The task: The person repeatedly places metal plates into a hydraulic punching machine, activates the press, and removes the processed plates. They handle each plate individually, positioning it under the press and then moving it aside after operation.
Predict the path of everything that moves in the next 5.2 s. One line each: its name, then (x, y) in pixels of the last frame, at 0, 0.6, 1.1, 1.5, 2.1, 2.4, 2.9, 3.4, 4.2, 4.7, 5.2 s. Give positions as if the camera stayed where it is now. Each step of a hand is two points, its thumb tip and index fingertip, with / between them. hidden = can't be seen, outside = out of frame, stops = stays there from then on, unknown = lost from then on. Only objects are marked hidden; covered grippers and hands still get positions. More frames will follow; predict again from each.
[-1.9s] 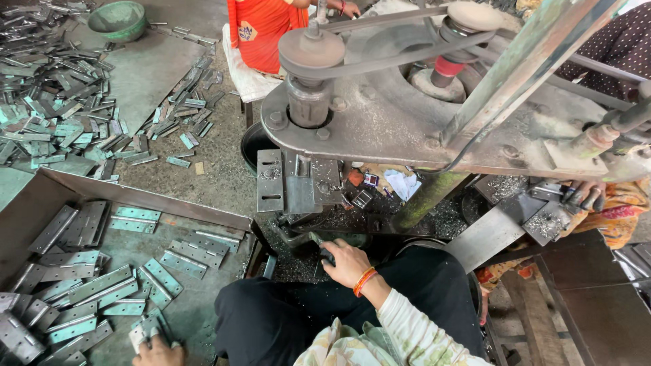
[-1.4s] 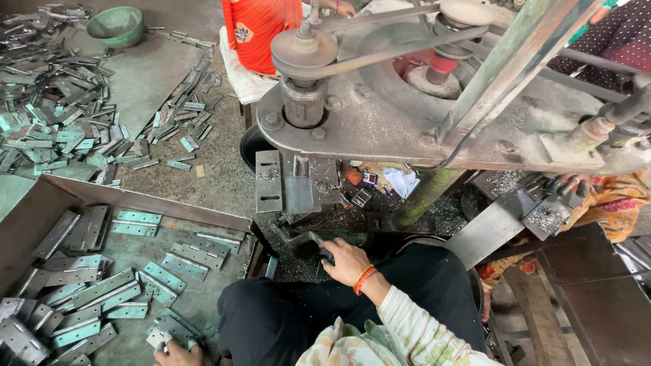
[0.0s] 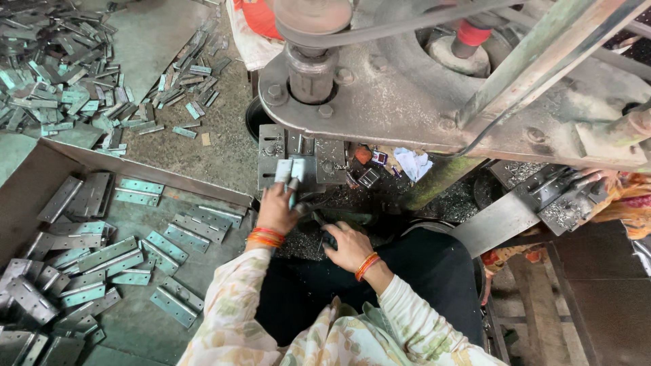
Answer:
black lever handle: (328, 237) (329, 241) (340, 264) (341, 255) (339, 243) (343, 265) (339, 243) (340, 256) (345, 264) (335, 241) (331, 240)
steel hinge plate: (291, 175) (304, 158) (308, 157) (306, 153) (308, 148) (309, 145) (307, 145) (306, 144) (309, 142) (305, 143) (303, 170)
left hand: (298, 206)/(292, 180) (306, 198)/(315, 168) (307, 191)/(306, 169) (308, 179)/(301, 165) (305, 172)/(304, 166) (306, 170)/(307, 158) (305, 170)/(302, 157) (305, 166)/(301, 150) (307, 167)/(304, 151) (306, 170)/(301, 161) (303, 195)/(299, 185)
right hand: (324, 246)/(324, 227) (331, 257)/(329, 232) (339, 276)/(334, 251) (339, 267)/(338, 241) (337, 255)/(336, 231) (339, 273)/(336, 248) (336, 254)/(336, 231) (340, 269)/(339, 245) (341, 275)/(340, 250) (337, 255)/(336, 231) (331, 251)/(329, 230)

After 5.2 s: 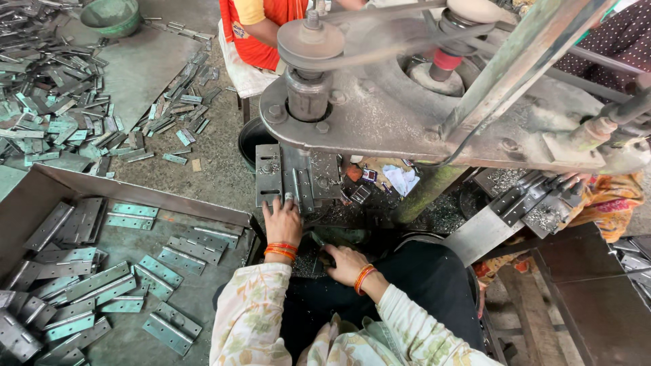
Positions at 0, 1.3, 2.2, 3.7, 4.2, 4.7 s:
black lever handle: (327, 257) (354, 273) (336, 263) (342, 282) (341, 268) (339, 266)
steel hinge plate: (297, 190) (333, 196) (301, 191) (299, 171) (299, 164) (299, 166)
left hand: (298, 215)/(293, 205) (303, 200)/(301, 184) (301, 219)/(299, 200) (301, 196)/(299, 189) (304, 186)/(302, 180) (303, 196)/(299, 183)
right hand: (327, 269)/(324, 248) (355, 210)/(359, 197) (331, 269)/(328, 240) (339, 293)/(334, 266) (339, 283)/(336, 257) (338, 279)/(334, 253)

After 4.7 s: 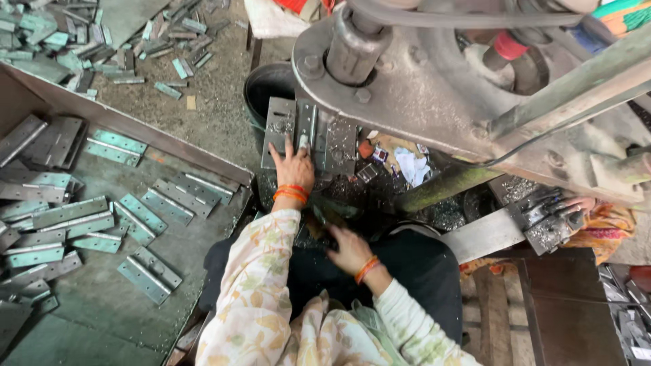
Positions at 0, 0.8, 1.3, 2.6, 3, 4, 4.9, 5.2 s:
black lever handle: (331, 239) (331, 247) (334, 216) (320, 222) (323, 230) (331, 247) (335, 248) (332, 239)
steel hinge plate: (150, 274) (150, 274) (143, 274) (178, 260) (235, 170) (311, 148) (314, 135) (311, 135)
left hand: (307, 161)/(306, 146) (307, 149)/(302, 133) (183, 233)/(163, 223) (167, 253)/(157, 230) (216, 175)/(212, 145) (310, 178)/(303, 161) (312, 160)/(308, 153) (312, 161)/(307, 158)
right hand: (327, 253)/(329, 226) (328, 255)/(329, 231) (327, 222)/(325, 206) (316, 231)/(318, 213) (318, 237)/(320, 218) (325, 256)/(326, 232) (329, 257)/(331, 235) (330, 250)/(332, 224)

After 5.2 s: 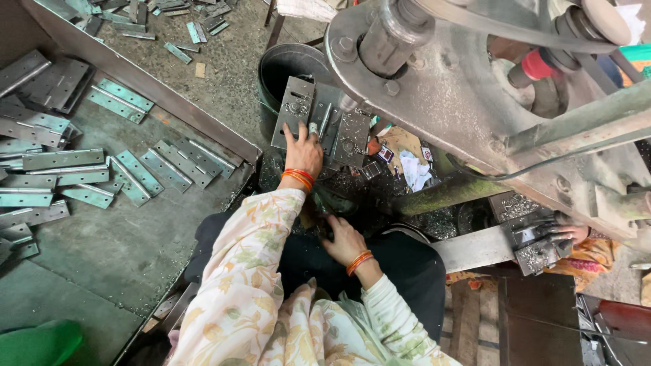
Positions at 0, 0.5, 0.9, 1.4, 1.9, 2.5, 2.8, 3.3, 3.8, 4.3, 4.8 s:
black lever handle: (327, 230) (322, 245) (334, 220) (325, 243) (333, 228) (325, 232) (321, 219) (322, 222) (337, 239) (337, 239) (324, 203)
steel hinge plate: (324, 122) (326, 121) (328, 114) (333, 111) (331, 103) (326, 101) (317, 126) (308, 137) (305, 162) (327, 161) (312, 153)
left hand: (319, 149)/(314, 145) (322, 151)/(317, 146) (325, 139)/(321, 135) (329, 139)/(327, 129) (327, 130)/(322, 121) (319, 130)/(315, 123) (309, 157)/(304, 157) (295, 158)/(295, 150) (286, 161)/(288, 149) (289, 150)/(289, 130) (303, 186)/(303, 151)
right hand: (322, 240)/(328, 215) (318, 251)/(320, 228) (330, 228)/(333, 207) (324, 247)/(325, 226) (328, 238)/(332, 217) (321, 244)/(325, 218) (318, 230)/(320, 207) (308, 232)/(315, 209) (319, 200)/(344, 172) (338, 190)/(343, 168) (316, 217)/(322, 188)

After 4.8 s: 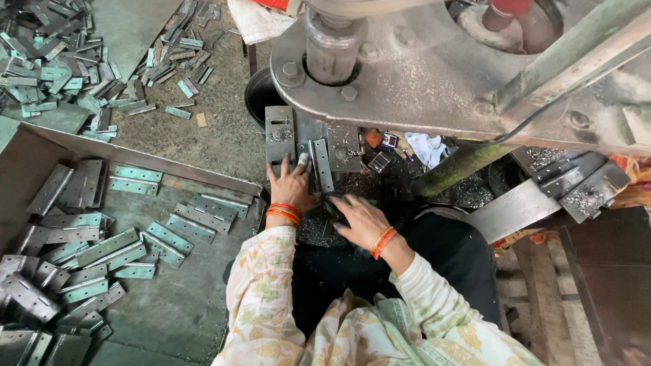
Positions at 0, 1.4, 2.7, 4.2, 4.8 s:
black lever handle: (337, 213) (350, 251) (353, 246) (353, 220) (348, 220)
steel hinge plate: (315, 166) (310, 139) (312, 123) (306, 116) (306, 116)
steel hinge plate: (190, 228) (190, 228) (190, 228) (190, 228) (166, 255)
steel hinge plate: (204, 216) (204, 216) (204, 216) (204, 216) (180, 267)
steel hinge plate: (224, 204) (224, 204) (224, 204) (223, 201) (195, 257)
left hand: (317, 199)/(307, 166) (308, 164)/(306, 149) (316, 150)/(310, 137) (244, 201)/(236, 191) (229, 267)/(217, 251)
right hand: (337, 226)/(334, 196) (348, 263)/(344, 235) (351, 255)/(348, 230) (354, 220)/(350, 203) (349, 220)/(346, 203)

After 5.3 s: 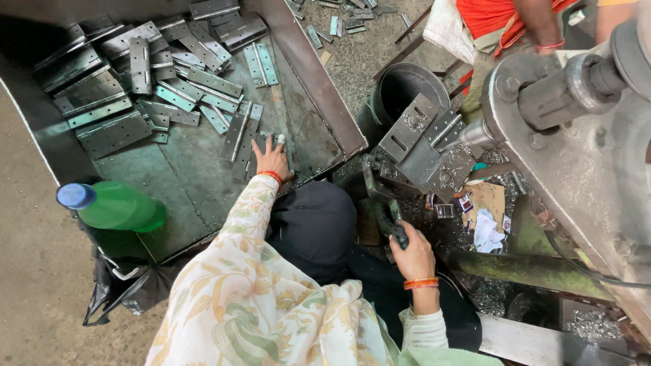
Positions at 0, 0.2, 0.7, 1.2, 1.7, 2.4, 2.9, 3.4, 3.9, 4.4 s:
black lever handle: (399, 235) (400, 237) (401, 243) (399, 238) (395, 231) (385, 231) (380, 235) (379, 234) (372, 253) (366, 263)
steel hinge plate: (242, 131) (242, 131) (242, 131) (245, 124) (243, 129) (382, 141) (408, 161) (419, 151) (423, 152) (430, 146)
left hand: (293, 173)/(283, 151) (304, 169)/(301, 146) (322, 153)/(313, 135) (267, 152)/(255, 125) (234, 137)/(217, 122) (363, 135)/(368, 115) (389, 184)/(389, 169) (396, 182)/(406, 159) (400, 173)/(401, 166) (411, 162)/(410, 157)
right hand: (392, 236)/(400, 221) (392, 238)/(401, 222) (393, 244)/(401, 227) (390, 240)/(399, 224) (388, 235)/(396, 219) (377, 235)/(388, 218) (372, 241)/(386, 222) (372, 246)/(386, 226) (366, 255)/(378, 236) (360, 259)/(373, 240)

